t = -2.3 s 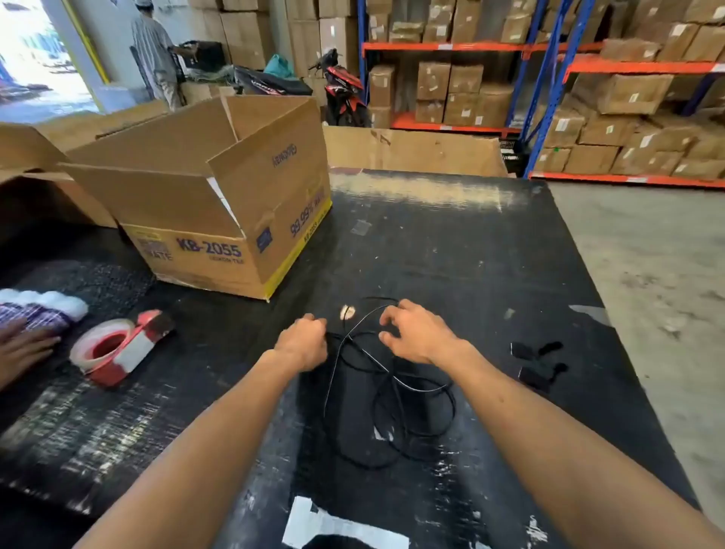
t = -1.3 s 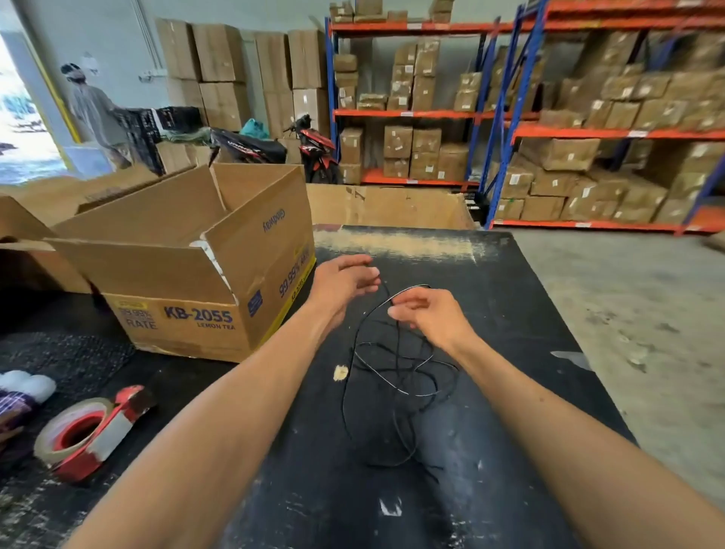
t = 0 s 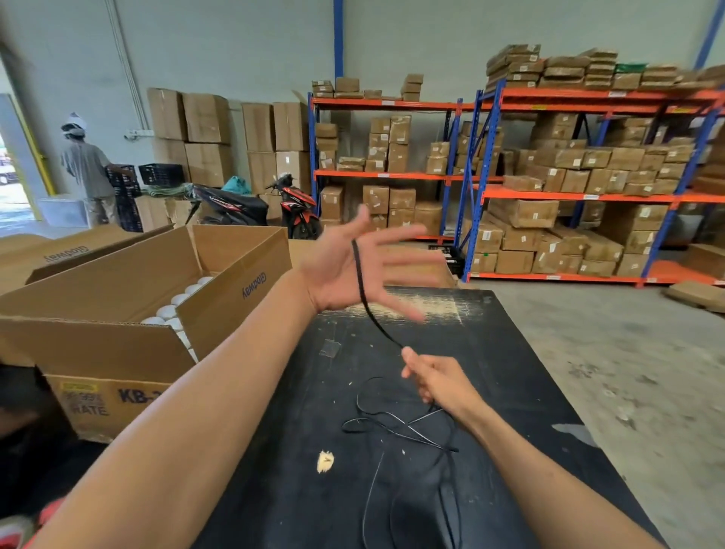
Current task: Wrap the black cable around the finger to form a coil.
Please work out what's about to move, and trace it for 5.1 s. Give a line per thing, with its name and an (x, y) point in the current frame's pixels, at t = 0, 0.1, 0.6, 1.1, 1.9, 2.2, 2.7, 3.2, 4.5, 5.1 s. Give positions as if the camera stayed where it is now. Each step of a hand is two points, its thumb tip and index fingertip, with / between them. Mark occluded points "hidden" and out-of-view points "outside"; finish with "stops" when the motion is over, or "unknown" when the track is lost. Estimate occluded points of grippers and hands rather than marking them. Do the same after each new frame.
black cable: (399, 413) (407, 423) (402, 416) (428, 395) (371, 365) (401, 393) (332, 297) (351, 363) (361, 386) (354, 313)
left hand: (378, 212)/(432, 245) (403, 274)/(434, 328) (330, 242)/(361, 252) (379, 292)/(421, 313) (327, 224)/(367, 227) (366, 306)/(404, 329) (305, 229)/(343, 233) (362, 296)/(406, 320) (364, 326)/(396, 347) (327, 235)/(370, 235)
right hand: (403, 348)/(404, 379) (413, 322)/(421, 352) (395, 342)/(388, 367) (391, 345)/(419, 349) (366, 360)/(357, 394) (380, 339)/(405, 344) (368, 333)/(347, 338) (380, 330)/(400, 346) (389, 296)/(401, 320) (366, 365)/(370, 404)

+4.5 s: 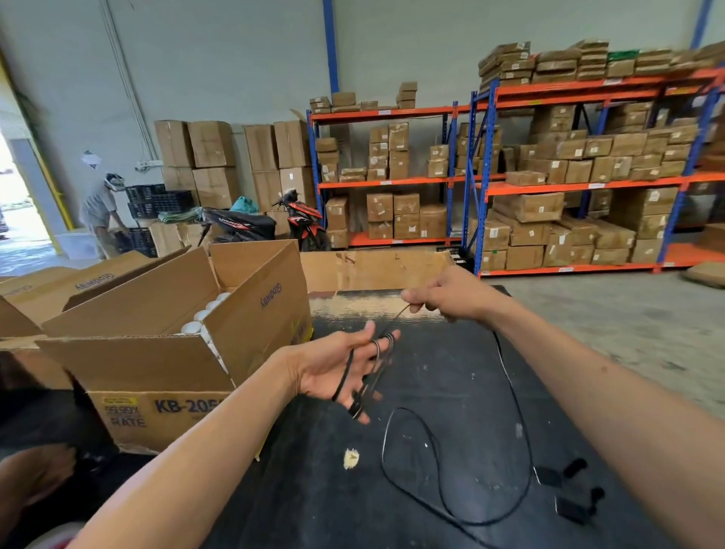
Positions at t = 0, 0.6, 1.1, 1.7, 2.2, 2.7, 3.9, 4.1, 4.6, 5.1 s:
black cable: (379, 379) (367, 311) (360, 382) (377, 313) (343, 382) (356, 313) (358, 328) (366, 381) (369, 375) (376, 365)
left hand: (378, 323)/(410, 341) (338, 241)/(376, 238) (363, 331)/(395, 353) (358, 263)/(402, 265) (342, 331)/(373, 347) (333, 274)/(374, 272) (343, 278)/(391, 282) (369, 322)/(414, 341) (362, 319)/(416, 343) (335, 300)/(348, 360)
right hand: (399, 292)/(412, 314) (383, 359)/(390, 396) (401, 305)/(410, 325) (389, 366)/(393, 397) (388, 313)/(394, 329) (368, 375)/(363, 398) (380, 366)/(380, 387) (393, 339)/(401, 351) (394, 310)/(395, 317) (387, 309)/(384, 324)

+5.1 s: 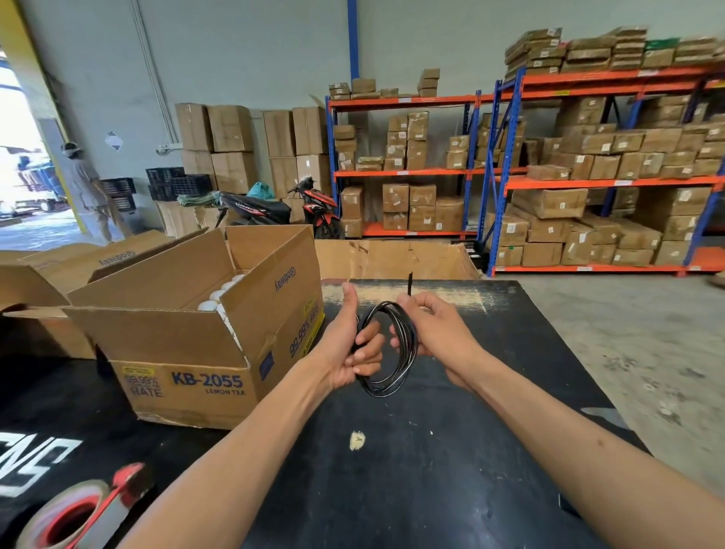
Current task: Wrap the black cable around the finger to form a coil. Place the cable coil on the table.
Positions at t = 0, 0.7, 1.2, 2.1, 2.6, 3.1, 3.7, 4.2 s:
black cable: (386, 349) (397, 364) (393, 364) (415, 361) (417, 379) (413, 378) (437, 368) (456, 385)
left hand: (348, 284)/(359, 342) (376, 312)/(369, 354) (379, 303)/(361, 358) (390, 332)/(401, 331) (399, 337)/(411, 347) (405, 335)/(413, 341) (428, 338)/(433, 335) (444, 347)/(452, 348)
right hand: (400, 295)/(397, 309) (405, 309)/(392, 315) (398, 306)/(398, 342) (426, 312)/(415, 308) (428, 328)/(434, 349) (420, 325)/(418, 338) (447, 323)/(446, 337) (461, 339)/(462, 355)

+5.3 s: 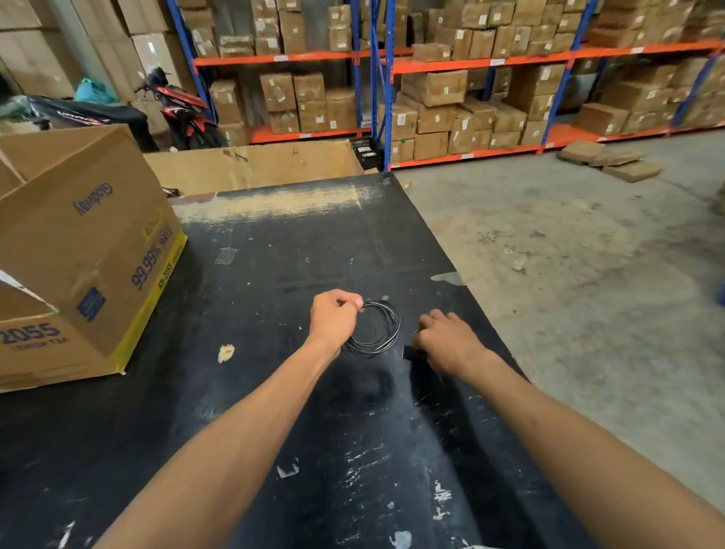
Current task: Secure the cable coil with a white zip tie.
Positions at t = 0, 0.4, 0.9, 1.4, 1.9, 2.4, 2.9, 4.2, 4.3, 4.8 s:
black cable: (372, 327) (360, 309) (368, 285) (390, 285) (388, 280) (391, 271) (393, 279) (384, 288) (386, 286) (397, 267)
black strap tie with shiny tab: (431, 337) (404, 282) (377, 265) (386, 257) (390, 243) (387, 239) (387, 244) (377, 246) (377, 244) (396, 223)
left hand: (356, 305)/(364, 304) (341, 292)/(350, 288) (355, 258)/(361, 256) (375, 258)/(382, 257) (378, 251)/(383, 247) (375, 241)/(379, 236) (376, 247)/(383, 242) (373, 260)/(374, 255) (372, 257)/(374, 255) (382, 262)/(387, 255)
right hand: (432, 351)/(420, 340) (409, 282)/(402, 278) (383, 278)/(384, 275) (407, 273)/(406, 264) (398, 260)/(388, 255) (385, 240)/(393, 238) (389, 250)/(391, 245) (380, 251)/(377, 248) (382, 245)/(378, 244) (401, 225)/(409, 212)

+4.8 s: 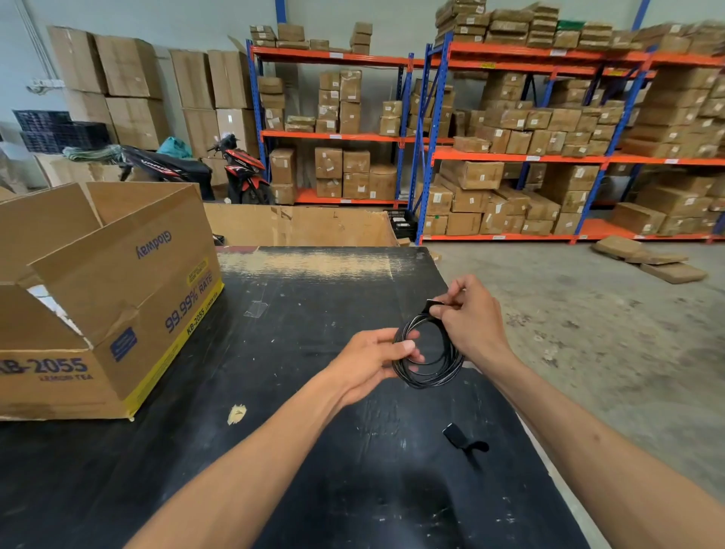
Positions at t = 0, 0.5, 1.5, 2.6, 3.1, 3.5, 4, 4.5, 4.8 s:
black cable: (428, 352) (406, 331) (413, 346) (419, 369) (414, 385) (420, 378) (440, 383) (436, 387) (431, 392)
black strap tie with shiny tab: (432, 307) (409, 303) (415, 382) (415, 398) (414, 414) (423, 409) (447, 418) (431, 419) (418, 425)
black strap tie with shiny tab: (463, 439) (463, 439) (463, 439) (463, 439) (462, 442) (443, 372) (446, 345) (445, 346) (447, 356)
left hand: (413, 346)/(418, 337) (380, 328)/(380, 315) (394, 321)/(409, 313) (402, 340)/(408, 338) (396, 359)/(403, 356) (406, 351)/(413, 346) (432, 349)/(440, 345) (428, 354)/(437, 353) (430, 361)/(437, 360)
right hand: (436, 310)/(446, 298) (408, 360)/(408, 338) (426, 309)/(410, 319) (453, 346)/(443, 345) (480, 431)/(468, 433) (437, 367)/(433, 367) (449, 368)/(462, 361) (449, 353)/(452, 348) (443, 368)/(449, 345)

